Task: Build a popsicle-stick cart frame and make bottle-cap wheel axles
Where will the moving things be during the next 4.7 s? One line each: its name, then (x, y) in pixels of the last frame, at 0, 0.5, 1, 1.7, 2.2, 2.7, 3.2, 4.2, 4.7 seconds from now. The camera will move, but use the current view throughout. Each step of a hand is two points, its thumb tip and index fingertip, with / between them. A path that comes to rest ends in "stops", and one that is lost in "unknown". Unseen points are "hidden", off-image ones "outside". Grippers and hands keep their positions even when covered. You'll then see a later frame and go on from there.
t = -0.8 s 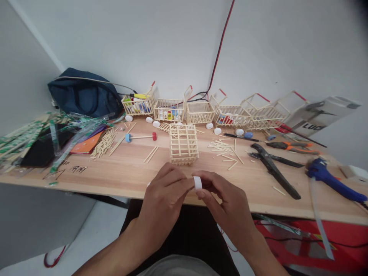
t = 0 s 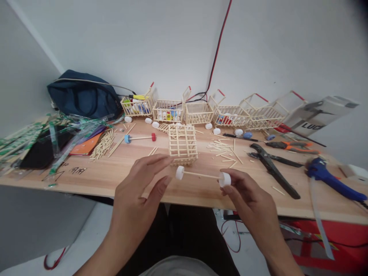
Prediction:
wooden axle with two white bottle-cap wheels: (202, 176) (200, 179) (200, 179) (200, 185) (199, 188) (200, 188) (200, 181) (193, 188) (186, 189)
left hand: (166, 177)/(175, 162) (179, 183)/(181, 171) (181, 181)/(179, 173) (190, 188)/(191, 178) (195, 193)/(197, 182) (195, 193)/(198, 182) (182, 182)/(180, 170) (201, 192)/(205, 189) (205, 192)/(203, 197)
right hand: (224, 184)/(222, 174) (223, 186)/(220, 176) (221, 187)/(220, 177) (206, 192)/(201, 184) (200, 188)/(194, 193) (198, 188)/(195, 196) (218, 188)/(216, 171) (210, 195)/(206, 181) (205, 195)/(202, 180)

